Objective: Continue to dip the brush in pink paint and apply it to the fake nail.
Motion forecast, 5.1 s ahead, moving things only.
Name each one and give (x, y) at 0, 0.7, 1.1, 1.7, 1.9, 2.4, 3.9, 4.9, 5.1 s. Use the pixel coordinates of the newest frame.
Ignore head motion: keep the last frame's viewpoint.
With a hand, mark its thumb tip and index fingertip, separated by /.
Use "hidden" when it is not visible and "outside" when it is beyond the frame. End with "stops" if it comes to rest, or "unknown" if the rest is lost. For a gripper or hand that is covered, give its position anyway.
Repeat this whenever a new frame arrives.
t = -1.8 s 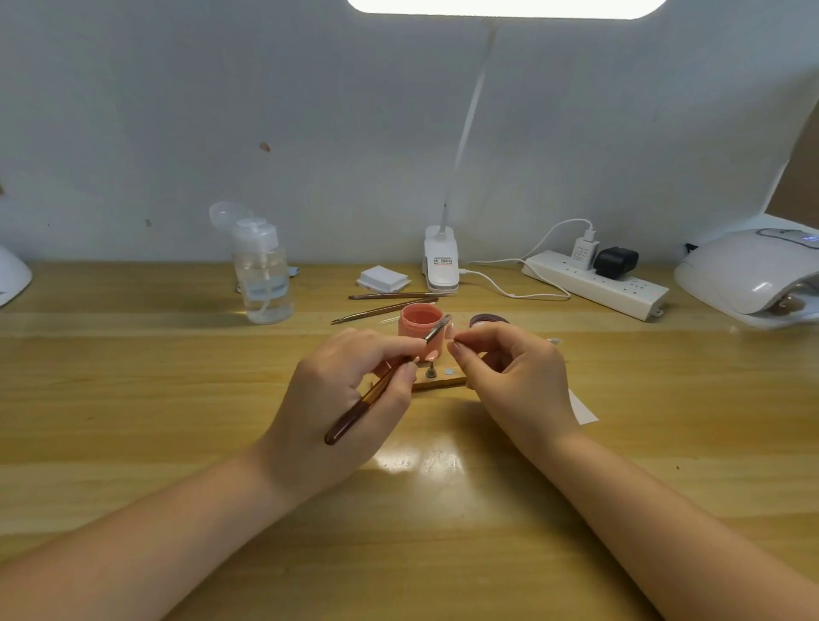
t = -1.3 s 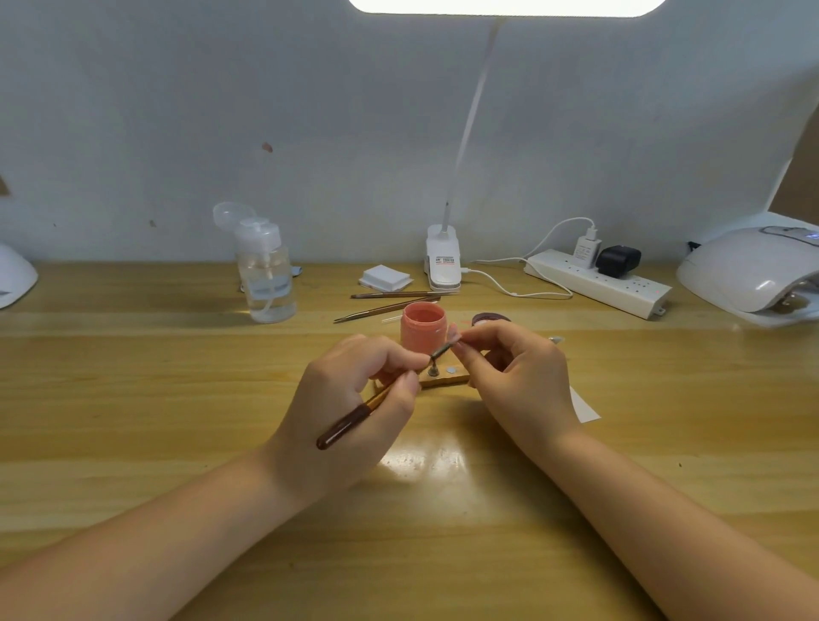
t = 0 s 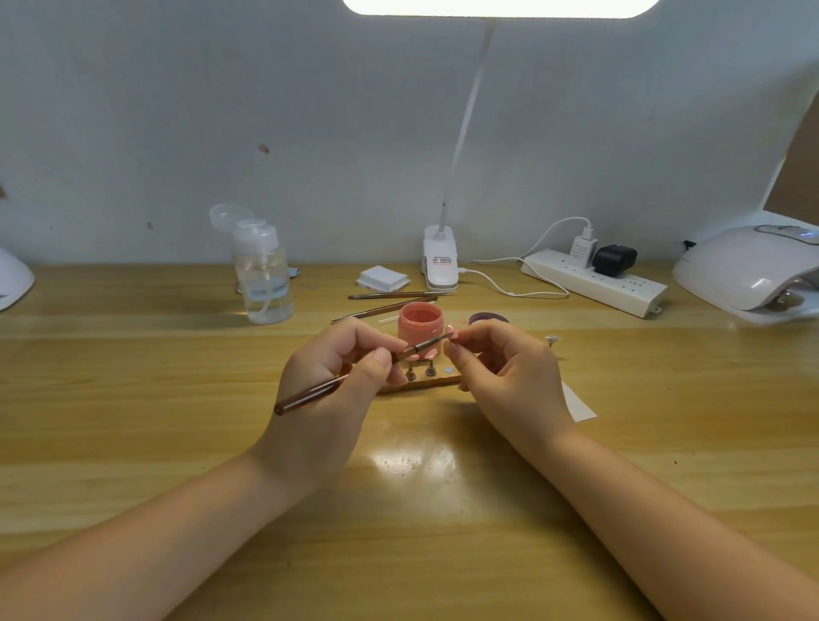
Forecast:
brown-handled nail brush: (363, 373) (373, 376) (378, 378) (360, 368) (364, 377) (369, 376) (319, 309) (374, 392) (377, 380)
left hand: (392, 349)/(408, 350) (402, 352)/(422, 344) (407, 362)/(423, 350) (384, 351)/(406, 348) (387, 358)/(409, 357) (400, 359)/(415, 355) (334, 300)/(360, 297) (402, 367)/(419, 362) (405, 362)/(422, 354)

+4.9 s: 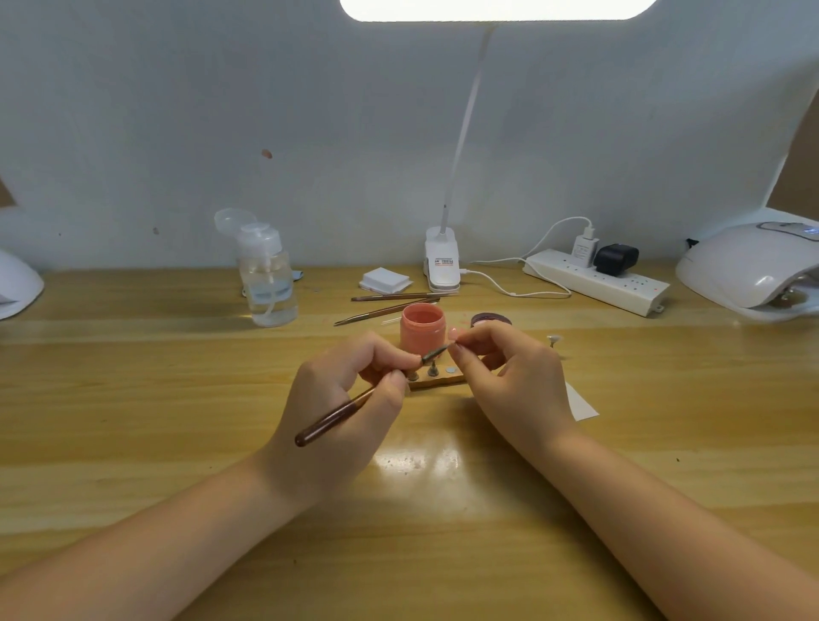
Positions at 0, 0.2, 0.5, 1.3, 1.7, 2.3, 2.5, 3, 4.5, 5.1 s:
brown-handled nail brush: (376, 392) (380, 381) (374, 372) (374, 382) (347, 363) (344, 364) (345, 364) (340, 365) (401, 268) (363, 275)
fake nail on a metal peg: (453, 337) (450, 337) (450, 339) (452, 338) (451, 350) (452, 363) (449, 362) (428, 360) stops
fake nail on a metal peg: hidden hidden hidden hidden hidden (466, 353) (466, 353) (466, 353) (463, 339) (460, 337)
wooden nail display holder: (434, 379) (434, 379) (434, 379) (434, 379) (434, 379) (434, 379) (434, 379) (414, 379) stops
left hand: (404, 367)/(421, 362) (407, 362)/(423, 355) (395, 354)/(417, 346) (399, 368)/(420, 363) (365, 341)/(384, 337) (358, 344)/(380, 336) (362, 344)/(382, 338) (356, 345)/(379, 338) (413, 266)/(411, 277) (369, 277)/(378, 284)
right hand: (454, 348)/(451, 343) (452, 349)/(448, 344) (450, 351)/(447, 346) (455, 347)/(452, 343) (449, 359)/(451, 364) (453, 356)/(453, 361) (451, 353)/(451, 358) (465, 365)/(472, 365) (463, 346)/(458, 344) (461, 345)/(457, 339)

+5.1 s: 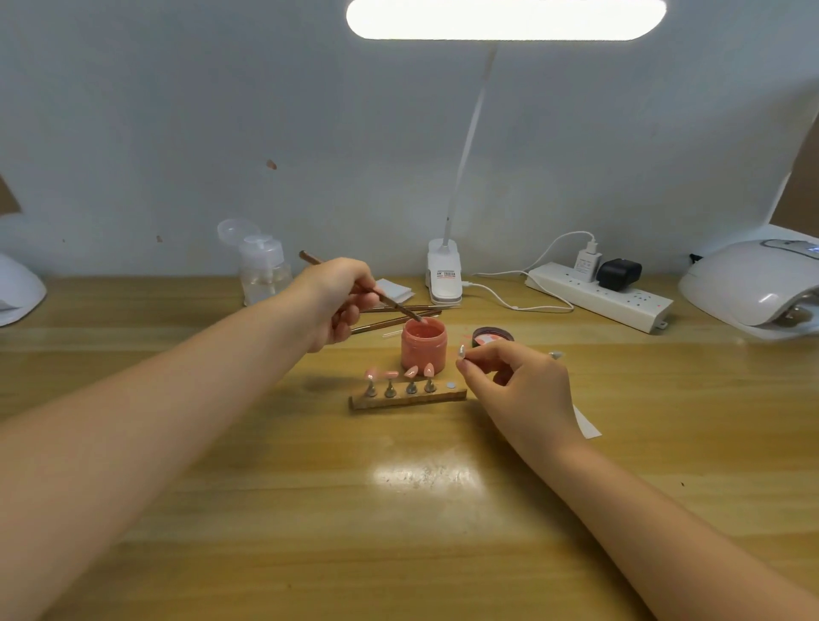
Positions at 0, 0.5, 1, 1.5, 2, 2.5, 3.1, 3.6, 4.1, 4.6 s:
brown-handled nail brush: (365, 288) (337, 310) (384, 389) (375, 411) (381, 389) (367, 368) (396, 300) (340, 304) (315, 304) (383, 391)
left hand: (370, 290)/(380, 298) (351, 301)/(369, 306) (408, 377)/(425, 369) (406, 388)/(420, 389) (407, 370)/(423, 363) (391, 353)/(417, 360) (407, 308)/(411, 320) (346, 304)/(362, 312) (331, 295)/(346, 297) (405, 377)/(423, 363)

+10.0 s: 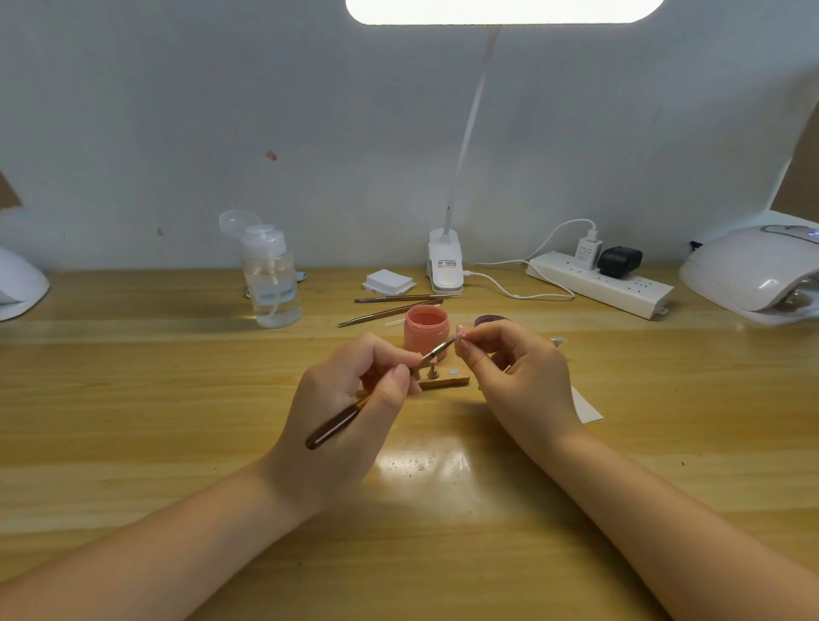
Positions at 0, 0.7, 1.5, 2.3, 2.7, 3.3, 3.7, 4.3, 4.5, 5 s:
brown-handled nail brush: (383, 389) (393, 380) (386, 390) (385, 372) (388, 387) (395, 372) (380, 391) (393, 383) (390, 376) (379, 385)
left hand: (408, 365)/(426, 360) (415, 363)/(432, 352) (408, 365)/(426, 365) (409, 353)/(424, 347) (414, 366)/(428, 362) (414, 359)/(434, 345) (403, 365)/(421, 365) (413, 364)/(433, 358) (413, 360)/(432, 352) (402, 361)/(417, 362)

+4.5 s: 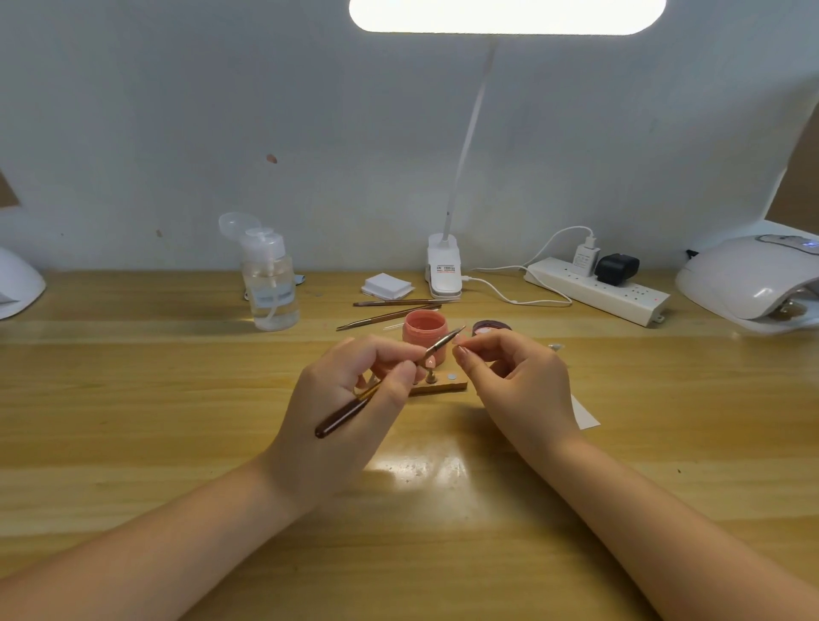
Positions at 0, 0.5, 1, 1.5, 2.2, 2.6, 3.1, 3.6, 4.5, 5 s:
left hand: (411, 364)/(431, 356) (401, 365)/(416, 367) (403, 364)/(420, 365) (408, 357)/(424, 352) (403, 360)/(420, 362) (399, 359)/(415, 358) (411, 350)/(425, 343) (402, 356)/(422, 351) (405, 363)/(424, 357) (406, 364)/(424, 358)

